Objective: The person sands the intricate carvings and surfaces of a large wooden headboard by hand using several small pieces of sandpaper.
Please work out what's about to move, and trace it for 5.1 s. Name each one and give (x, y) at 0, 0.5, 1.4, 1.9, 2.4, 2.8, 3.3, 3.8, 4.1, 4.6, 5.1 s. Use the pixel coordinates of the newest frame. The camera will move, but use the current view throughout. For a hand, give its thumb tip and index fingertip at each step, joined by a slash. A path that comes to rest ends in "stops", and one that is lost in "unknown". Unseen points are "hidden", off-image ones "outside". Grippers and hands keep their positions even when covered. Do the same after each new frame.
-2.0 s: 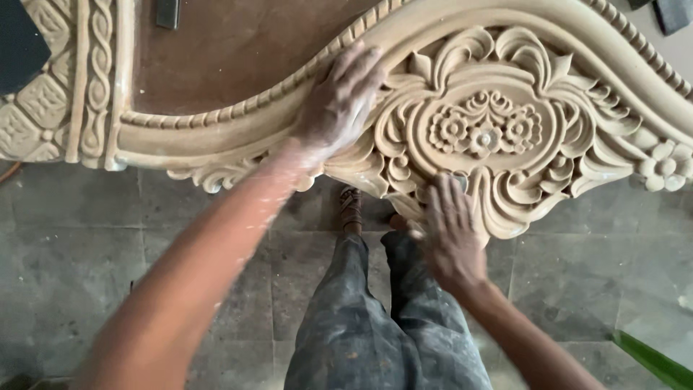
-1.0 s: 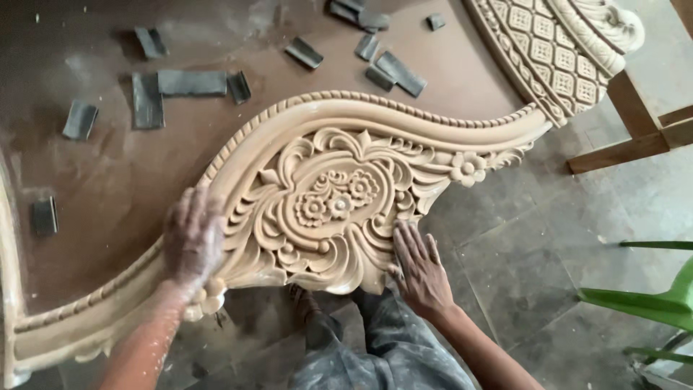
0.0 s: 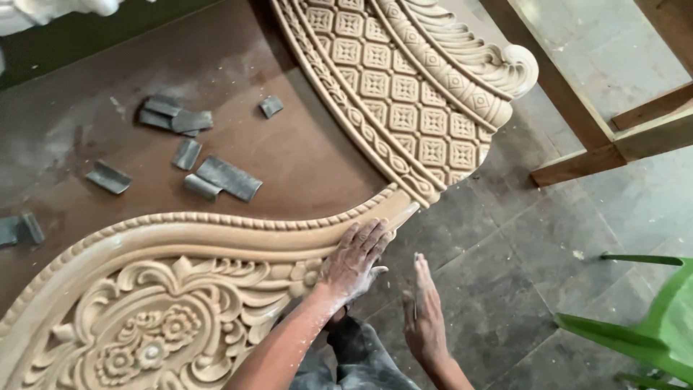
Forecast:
small folded gray sandpaper piece: (417, 295) (416, 220) (415, 108) (384, 77) hidden hidden hidden hidden hidden hidden hidden
left hand: (383, 272)/(388, 234) (372, 247)/(380, 211) (332, 180)/(333, 143) (333, 142)/(324, 107) (336, 139)/(325, 105) (340, 138)/(328, 107) (338, 132)/(326, 102) (339, 124)/(327, 94) (334, 99)/(323, 65) outside outside
right hand: (407, 293)/(419, 262) (433, 196)/(447, 166) (386, 137)/(405, 106) (384, 127)/(370, 91) (376, 124)/(369, 84) (377, 89)/(368, 52) (365, 84)/(368, 56) (437, 149)/(430, 119) outside outside outside

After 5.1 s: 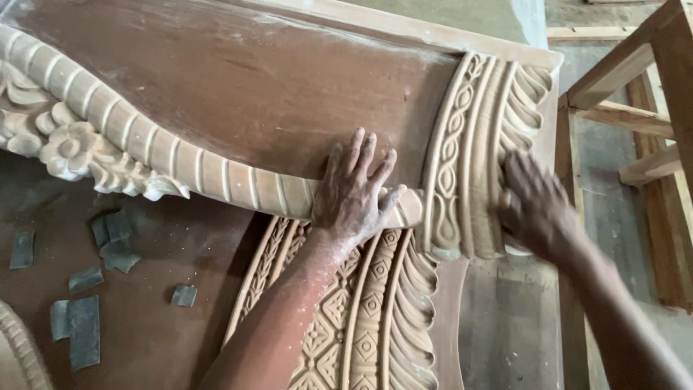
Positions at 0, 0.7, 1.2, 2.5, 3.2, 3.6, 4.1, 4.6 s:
small folded gray sandpaper piece: hidden hidden hidden hidden hidden (121, 205) (4, 135) (11, 206)
left hand: (402, 190)/(390, 152) (411, 192)/(400, 155) (402, 194)/(389, 160) (100, 321)/(84, 286) outside outside outside outside
right hand: (494, 203)/(509, 157) (508, 116)/(539, 76) (479, 161)/(482, 131) (285, 254)/(315, 214) (244, 295)/(263, 246) (87, 245)/(114, 190) outside (20, 265)/(11, 206)

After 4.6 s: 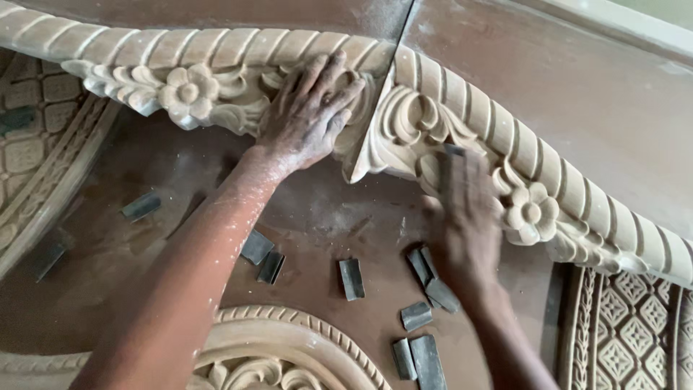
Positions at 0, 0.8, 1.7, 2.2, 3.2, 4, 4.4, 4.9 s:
small folded gray sandpaper piece: (454, 153) hidden hidden hidden outside outside hidden hidden
left hand: (346, 115)/(359, 79) (338, 125)/(345, 91) (335, 147)/(332, 116) outside/(267, 365) outside unknown
right hand: (427, 200)/(453, 153) (469, 178)/(487, 140) (456, 335)/(474, 280) outside outside unknown

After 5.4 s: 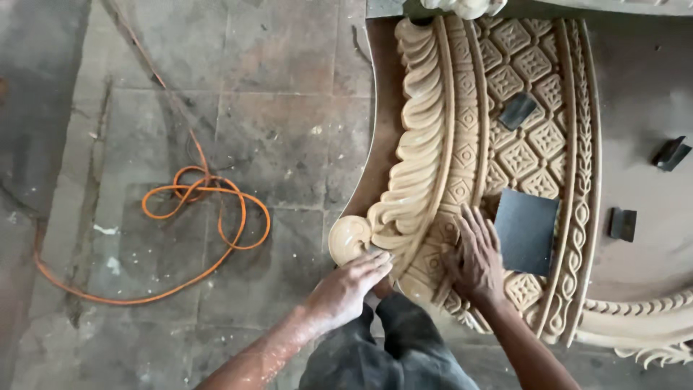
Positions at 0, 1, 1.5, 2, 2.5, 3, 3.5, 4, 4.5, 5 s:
small folded gray sandpaper piece: hidden (345, 185) (351, 177) (357, 170) hidden hidden hidden (412, 74) (383, 103) (357, 130)
left hand: (363, 285)/(391, 260) (383, 142)/(411, 134) (384, 131)/(415, 129) (384, 112)/(409, 115) (388, 100)/(422, 106) (385, 42)/(411, 43) (344, 29)/(364, 29) (343, 28)/(360, 30) (325, 27)/(338, 30) (320, 17)/(336, 26)
right hand: (447, 247)/(460, 211) (333, 183)/(366, 177) (338, 148)/(366, 159) (348, 162)/(364, 191) (384, 128)/(399, 155) (354, 158)/(365, 192) (381, 15)/(405, 15) (371, 72)/(405, 60) (334, 45)/(352, 35) (319, 115)/(350, 122)

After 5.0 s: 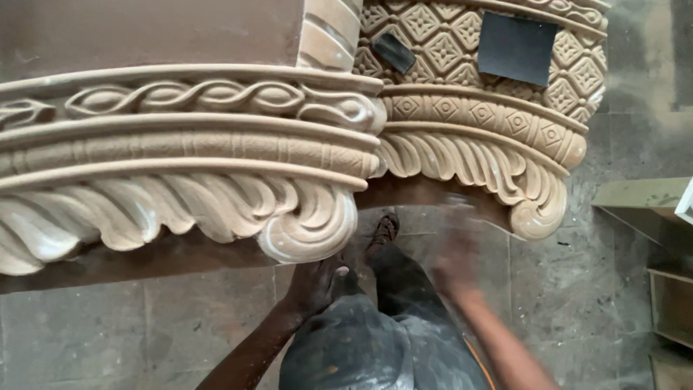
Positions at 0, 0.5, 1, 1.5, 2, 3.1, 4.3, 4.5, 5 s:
small folded gray sandpaper piece: (459, 205) (424, 209) (527, 329) (533, 276) (534, 233) hidden (540, 241) (533, 222) (532, 216)
left hand: (345, 267)/(344, 246) (373, 289)/(369, 259) (523, 328)/(524, 292) (554, 302)/(563, 267) (548, 261)/(538, 236) (541, 231)/(536, 215) (561, 258)/(545, 244) (551, 242)/(537, 227) (552, 241)/(533, 218)
right hand: (438, 249)/(450, 214) (432, 244)/(421, 213) (534, 326)/(521, 313) (535, 267)/(523, 259) (518, 136)/(508, 122) (491, 144)/(481, 133) (484, 133)/(489, 101) (488, 141)/(483, 117) (500, 166)/(497, 152)

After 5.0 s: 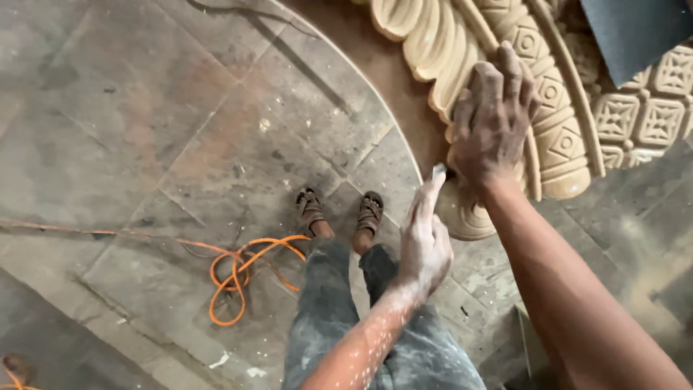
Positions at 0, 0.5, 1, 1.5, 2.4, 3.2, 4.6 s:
small folded gray sandpaper piece: (439, 172) (443, 168) (411, 189) (417, 215) (404, 126) hidden (364, 72)
left hand: (430, 216)/(438, 172) (429, 214)/(440, 174) (408, 242)/(406, 197) (400, 264)/(408, 216) (398, 136)/(403, 117) (395, 117)/(400, 114) (389, 138)/(409, 138)
right hand: (465, 94)/(477, 69) (466, 87)/(486, 60) (464, 96)/(474, 69) (461, 94)/(469, 68) (499, 104)/(503, 77) (473, 126)/(512, 123) (492, 136)/(515, 140)

